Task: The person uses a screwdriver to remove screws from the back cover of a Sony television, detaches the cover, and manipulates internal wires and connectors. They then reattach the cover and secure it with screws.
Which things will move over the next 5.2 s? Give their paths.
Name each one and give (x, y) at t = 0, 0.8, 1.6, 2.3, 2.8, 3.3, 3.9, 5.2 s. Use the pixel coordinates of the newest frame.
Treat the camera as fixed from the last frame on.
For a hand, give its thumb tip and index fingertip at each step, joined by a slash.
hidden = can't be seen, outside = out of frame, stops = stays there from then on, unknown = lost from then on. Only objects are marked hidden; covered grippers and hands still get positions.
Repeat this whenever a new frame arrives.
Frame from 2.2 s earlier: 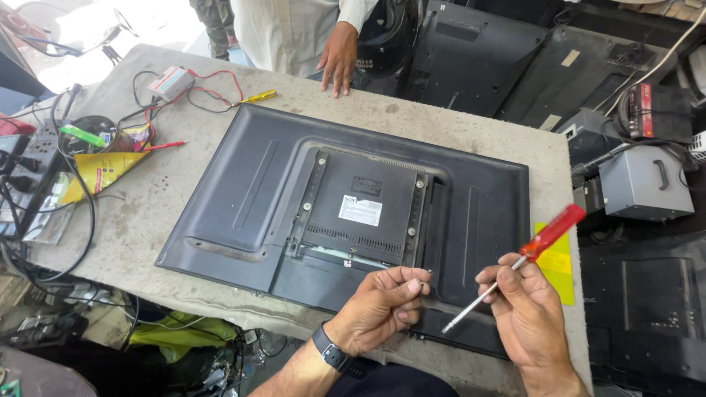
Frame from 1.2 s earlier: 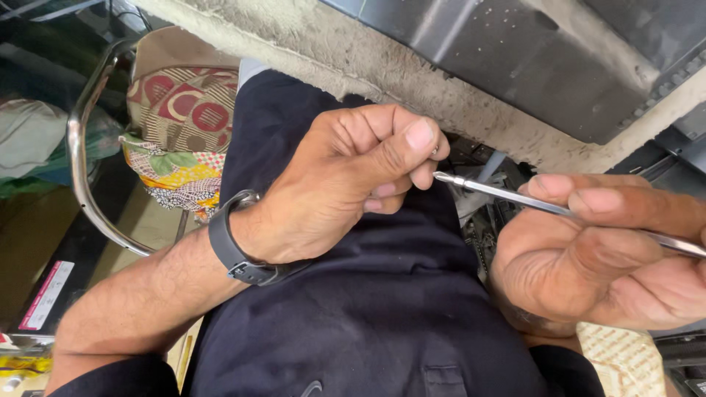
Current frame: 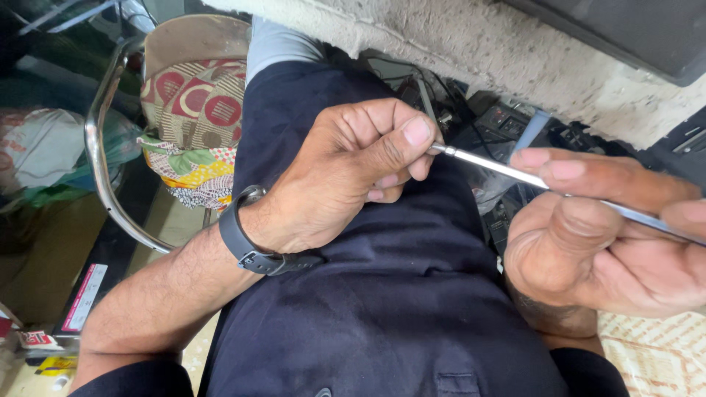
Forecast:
red-handled screwdriver: (662, 225) (672, 301) outside hidden outside hidden hidden hidden
small black screw: (434, 146) (433, 149) (612, 7) outside outside outside hidden hidden
left hand: (417, 125)/(425, 154) (424, 128)/(424, 159) outside/(580, 31) unknown
right hand: (599, 194)/(637, 166) (513, 214)/(563, 197) outside unknown

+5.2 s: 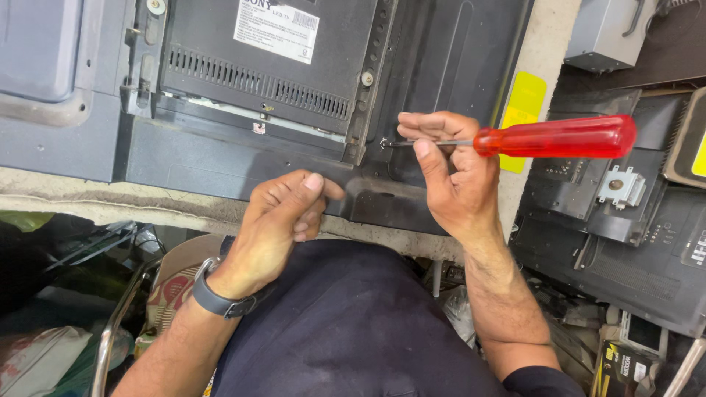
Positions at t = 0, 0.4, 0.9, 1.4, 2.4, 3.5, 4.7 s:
red-handled screwdriver: (483, 142) (476, 138) (472, 116) (486, 126) (345, 202) (91, 109) (174, 80)
small black screw: hidden hidden hidden hidden hidden outside (84, 65)
left hand: (315, 181)/(339, 197) (301, 193)/(326, 178) (295, 189)/(312, 172) (243, 186)/(282, 192) (118, 109)/(137, 132) outside/(11, 86) (146, 57)/outside
right hand: (414, 144)/(423, 133) (415, 140)/(424, 122) (409, 127)/(419, 120) (411, 121)/(428, 114) (244, 166)/(303, 163) (39, 94)/(72, 62) (132, 79)/(115, 62)

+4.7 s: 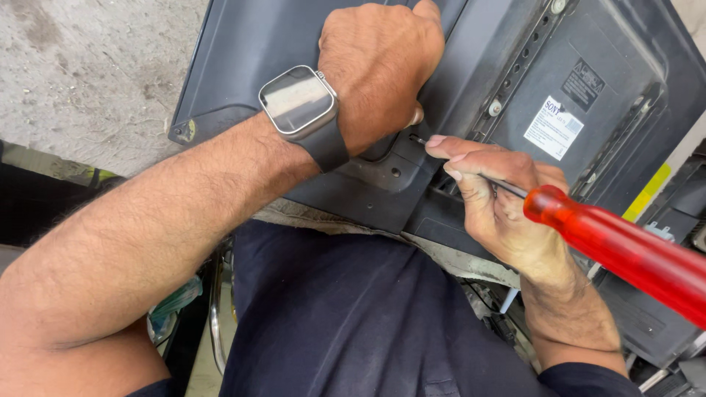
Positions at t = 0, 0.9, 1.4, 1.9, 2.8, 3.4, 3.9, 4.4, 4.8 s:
red-handled screwdriver: (536, 202) (552, 166) (534, 160) (529, 187) (528, 152) (510, 157) (480, 151) (530, 123) outside
left hand: (413, 110)/(406, 33) (396, 86)/(404, 51) (474, 106)/(452, 45) (472, 95)/(457, 58) (468, 101)/(458, 29) (468, 104)/(455, 29) (458, 100)/(418, 51) outside outside/(468, 20)
right hand: (454, 162)/(465, 158) (458, 148)/(488, 136) (454, 138)/(471, 133) (451, 162)/(463, 146) (449, 149)/(465, 127) (440, 143)/(457, 131) (427, 143)/(439, 126) (458, 122)/(458, 116) (622, 123)/(622, 111)

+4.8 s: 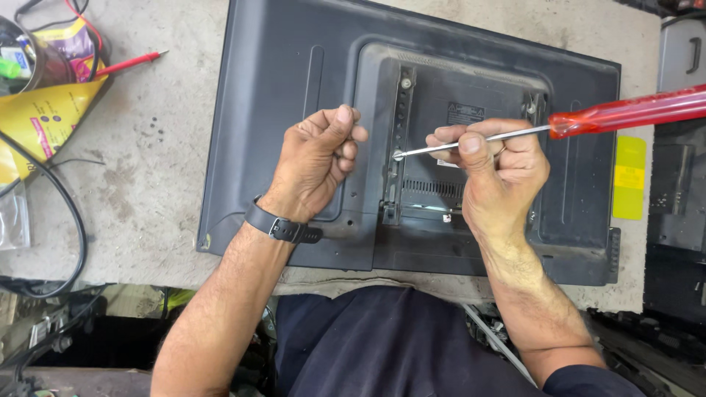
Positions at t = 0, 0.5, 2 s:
red-handled screwdriver: (554, 127) (565, 111) (582, 93)
small black screw: hidden (391, 126) (424, 120)
left hand: (347, 108)/(356, 117) (372, 101)/(381, 130) (417, 77)/(433, 130)
right hand: (469, 134)/(474, 126) (476, 114)/(479, 111) (513, 104)/(513, 101)

